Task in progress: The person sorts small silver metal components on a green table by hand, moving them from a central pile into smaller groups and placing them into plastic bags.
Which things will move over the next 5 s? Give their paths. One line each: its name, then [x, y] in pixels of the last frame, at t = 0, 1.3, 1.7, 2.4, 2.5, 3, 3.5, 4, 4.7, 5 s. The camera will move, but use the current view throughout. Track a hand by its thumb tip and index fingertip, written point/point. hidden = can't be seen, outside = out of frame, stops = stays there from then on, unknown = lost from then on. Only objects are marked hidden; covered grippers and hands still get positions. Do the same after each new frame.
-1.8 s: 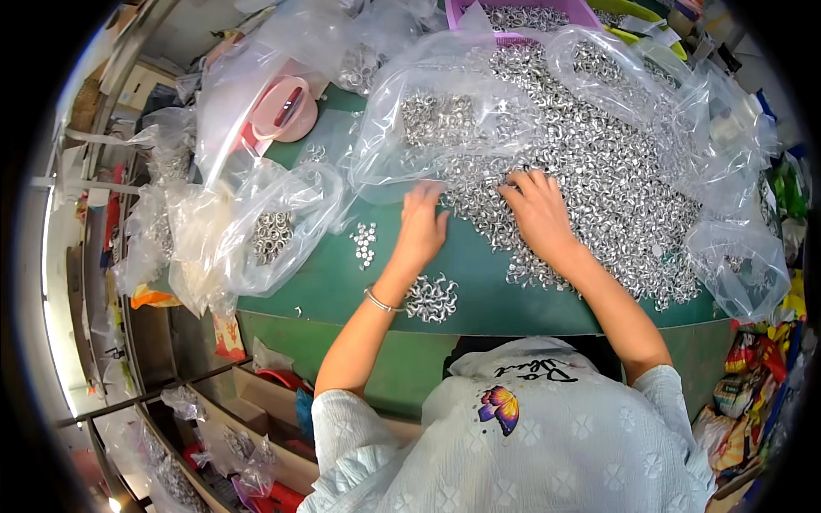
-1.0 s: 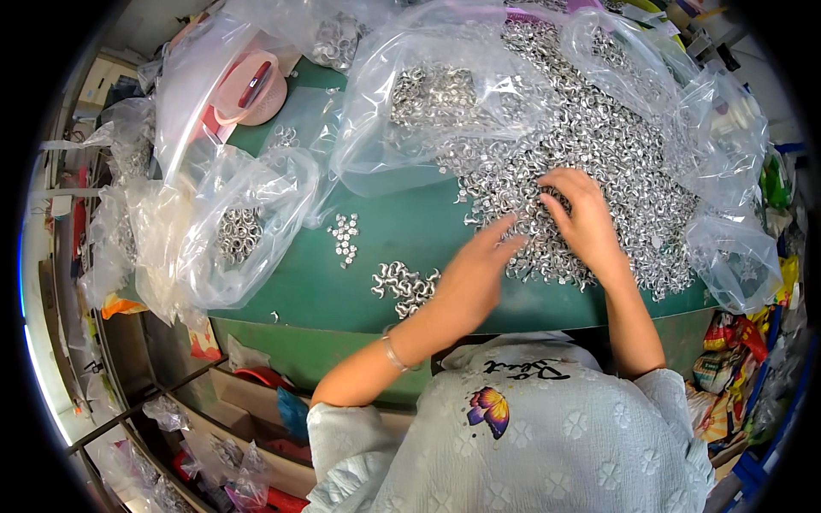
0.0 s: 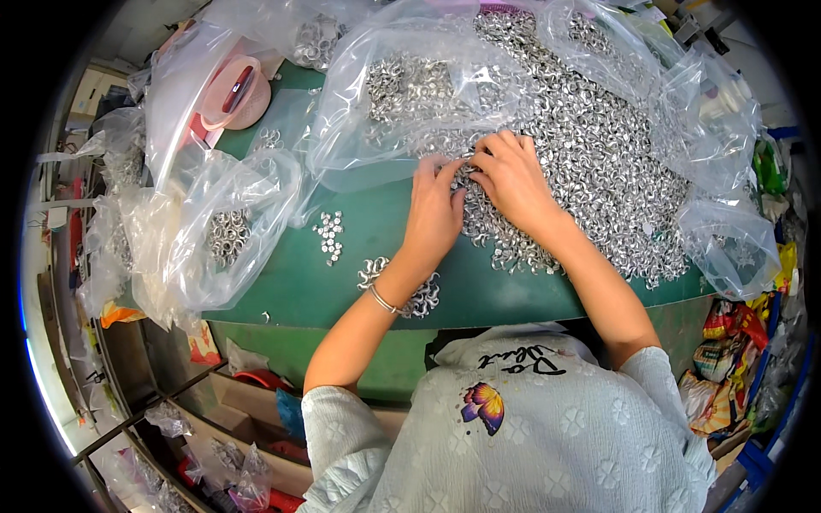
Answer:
single curved silver metal piece: hidden hidden hidden [430, 199] [429, 200] [421, 196] [395, 198] [369, 202] stops
left hand: [461, 191]/[460, 162] [356, 247]/[347, 225] [461, 227]/[464, 193] [428, 199]/[429, 188] [423, 194]/[430, 186] [422, 197]/[424, 185] [382, 203]/[383, 182] [431, 180]/[432, 168] [509, 13]/outside [455, 150]/[467, 122]
right hand: [477, 173]/[477, 166] [492, 231]/[486, 211] [539, 189]/[539, 177] [518, 205]/[515, 188] [488, 201]/[483, 175] [463, 187]/[468, 177] [460, 188]/[466, 177] [478, 180]/[482, 176] [460, 205]/[466, 201] [465, 217]/[473, 213]

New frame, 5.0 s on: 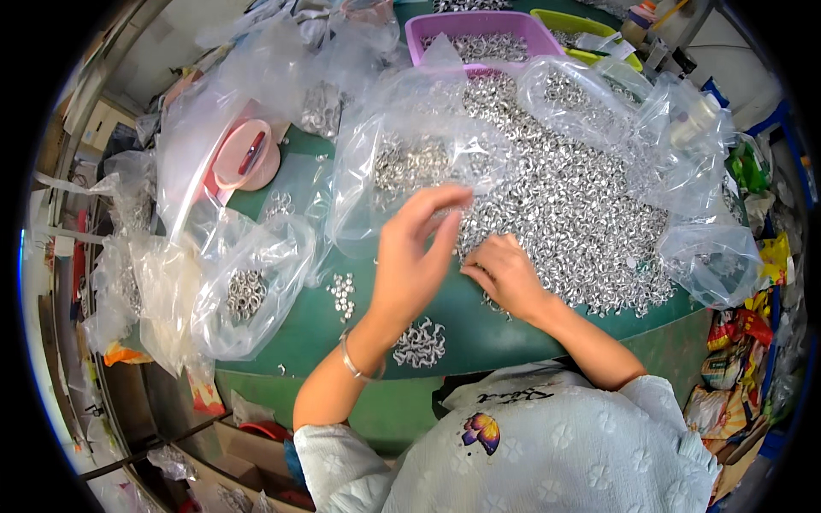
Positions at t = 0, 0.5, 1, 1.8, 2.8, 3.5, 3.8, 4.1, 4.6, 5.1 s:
single curved silver metal piece: hidden hidden hidden hidden [357, 274] [376, 272] stops
small round silver metal piece: hidden hidden hidden hidden hidden [450, 242] [457, 260] [461, 270] [450, 276] hidden
left hand: [454, 216]/[462, 190] [394, 300]/[390, 278] [397, 280]/[394, 267] [451, 253]/[454, 244] [353, 279]/[353, 273] [366, 280]/[357, 259] [375, 285]/[371, 262] [425, 291]/[424, 266] [449, 283]/[446, 273] [377, 277]/[374, 257]
right hand: [464, 272]/[471, 268] [441, 283]/[442, 276] [480, 279]/[473, 254] [484, 252]/[482, 245] [480, 254]/[476, 239] [456, 247]/[455, 240] [460, 264]/[454, 258] [463, 274]/[456, 264] [505, 257]/[499, 247] [484, 254]/[476, 250]

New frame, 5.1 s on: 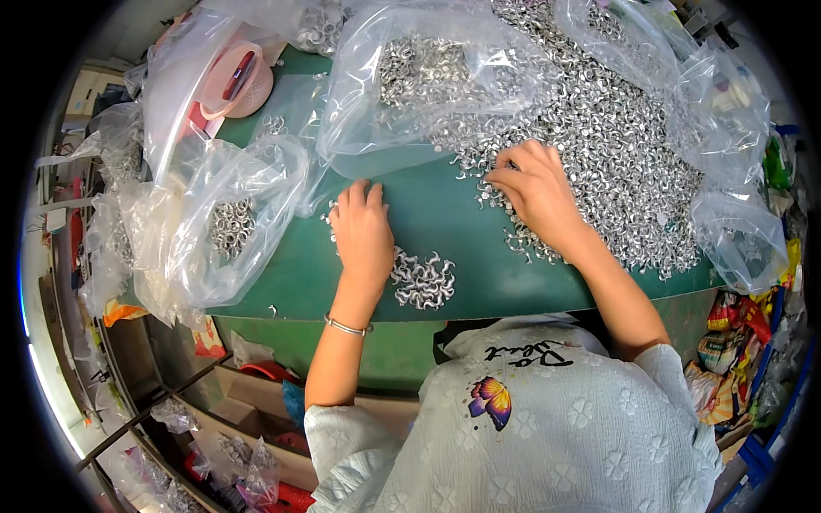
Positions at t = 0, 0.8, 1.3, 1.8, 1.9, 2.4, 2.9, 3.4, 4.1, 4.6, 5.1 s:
bunch of curved silver metal pieces: [422, 278] [422, 278] [422, 278] [422, 278] [422, 278] [422, 278] [422, 278] [422, 278] [422, 278] [408, 298] [422, 316]
left hand: [380, 205]/[378, 182] [437, 207]/[440, 191] [487, 184]/[483, 176] [480, 183]/[477, 179] [477, 180]/[474, 176] [534, 23]/[528, 16] [368, 204]/[368, 186] [386, 228]/[384, 211] [378, 308]/[381, 293] [428, 289]/[483, 300] [447, 320]/[457, 295]
right hand: [504, 185]/[496, 180] [511, 180]/[504, 179] [530, 192]/[527, 181] [558, 194]/[560, 186] [568, 198]/[570, 190] [576, 213]/[579, 203] [551, 229]/[550, 220] [407, 224]/[395, 209] [420, 265]/[395, 238] [419, 314]/[381, 293] [445, 347]/[410, 325]

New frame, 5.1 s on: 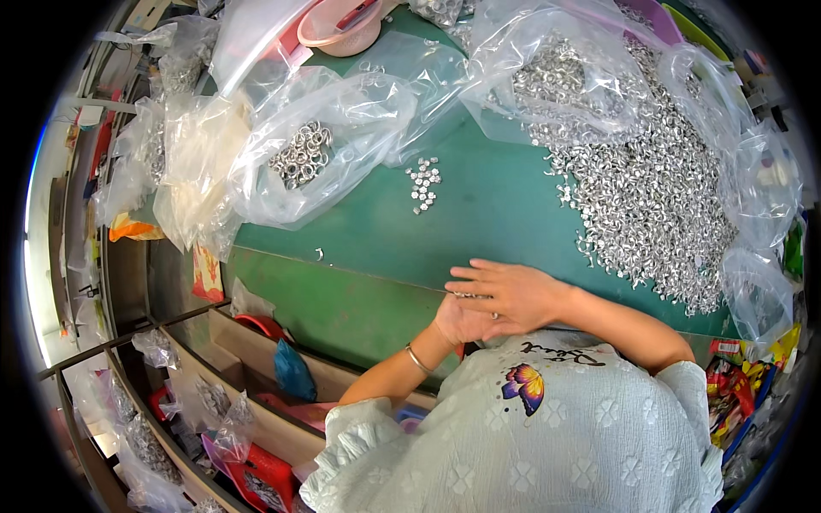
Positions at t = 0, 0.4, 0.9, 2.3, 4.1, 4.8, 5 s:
bunch of curved silver metal pieces: [472, 298] [469, 307] hidden [750, 278] stops
left hand: [487, 310]/[503, 287] [507, 327]/[511, 304] [492, 326]/[493, 307] [757, 266]/[751, 244] [762, 275]/[772, 252] [575, 226]/[586, 192] [574, 220]/[593, 185]
right hand: [487, 333]/[458, 303] [483, 352]/[471, 335] [486, 353]/[478, 349] [740, 319]/[752, 311] [755, 279]/[751, 277] [631, 251]/[643, 221] [589, 230]/[613, 190]

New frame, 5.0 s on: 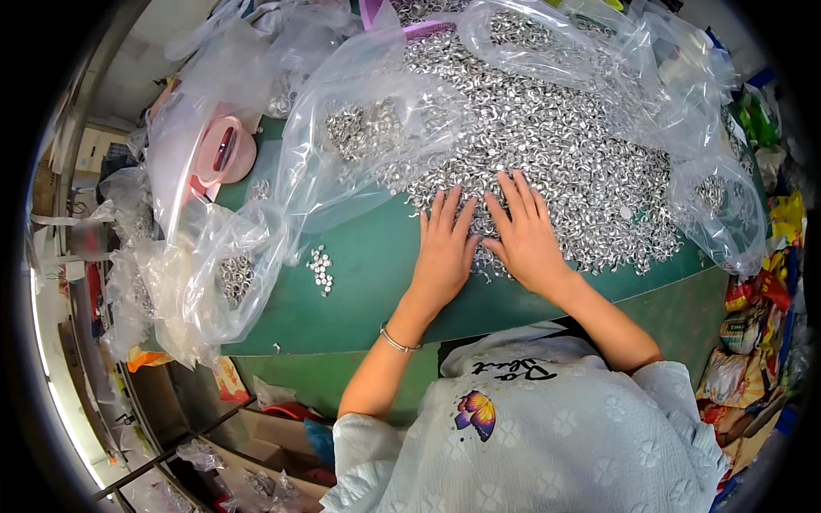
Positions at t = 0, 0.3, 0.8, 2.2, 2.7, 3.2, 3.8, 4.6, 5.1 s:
left hand: [468, 240]/[468, 200] [455, 263]/[464, 225] [454, 274]/[453, 232] [376, 251]/[375, 226] [404, 281]/[400, 261] [391, 274]/[389, 249] [390, 289]/[384, 271] [400, 308]/[395, 291] [417, 311]/[408, 291]
right hand: [486, 243]/[490, 194] [481, 281]/[485, 216] [469, 288]/[456, 246] [435, 253]/[423, 232] [432, 266]/[411, 247] [443, 270]/[424, 251] [447, 265]/[426, 243] [445, 298]/[424, 280] [480, 297]/[463, 281]

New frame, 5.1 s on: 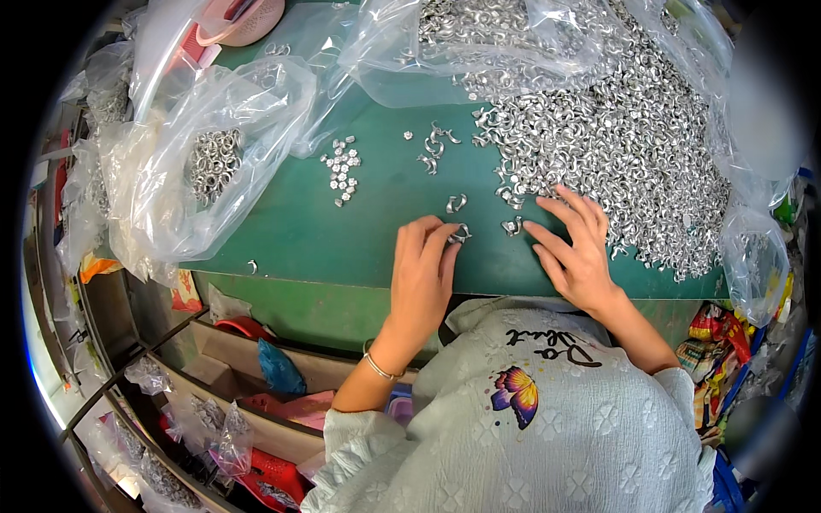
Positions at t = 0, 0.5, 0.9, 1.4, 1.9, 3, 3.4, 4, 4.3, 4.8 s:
left hand: [454, 248]/[455, 222] [435, 249]/[426, 221] [442, 246]/[441, 230] [473, 256]/[461, 234] [472, 263]/[465, 238] [472, 248]/[473, 222] [485, 239]/[488, 218] [510, 229]/[509, 214] [522, 230]/[522, 209] [494, 229]/[497, 212]
right hand: [532, 252]/[522, 228] [501, 276]/[487, 243] [502, 255]/[492, 232] [494, 251]/[479, 232] [520, 258]/[517, 238] [533, 233]/[536, 219] [543, 218]/[544, 211] [524, 201]/[530, 198] [552, 235]/[560, 230] [539, 247]/[534, 235]

